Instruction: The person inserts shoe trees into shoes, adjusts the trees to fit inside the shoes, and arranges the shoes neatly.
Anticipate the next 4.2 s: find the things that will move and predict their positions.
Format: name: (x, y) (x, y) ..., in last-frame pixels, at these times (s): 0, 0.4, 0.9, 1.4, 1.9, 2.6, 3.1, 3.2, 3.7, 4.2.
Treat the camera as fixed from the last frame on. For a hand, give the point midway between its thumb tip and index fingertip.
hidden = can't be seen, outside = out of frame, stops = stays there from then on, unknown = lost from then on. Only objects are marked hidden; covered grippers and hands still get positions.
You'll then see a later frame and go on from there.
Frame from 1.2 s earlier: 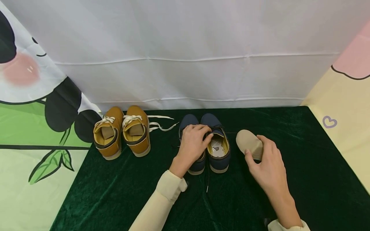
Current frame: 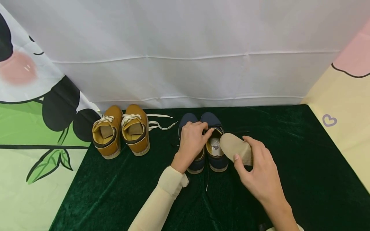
beige shoe tree: (236, 149) (231, 151) (224, 150) (218, 149) (217, 147) (217, 145) (217, 145) stops
left hand: (205, 131) (205, 131) (204, 131) (204, 132) (204, 132) (205, 133) (205, 133) (206, 134) (205, 138) (202, 136)
right hand: (234, 146) (228, 149) (218, 148) (211, 146) (210, 143) (208, 140) (207, 139) (208, 139) (217, 144) (216, 146)

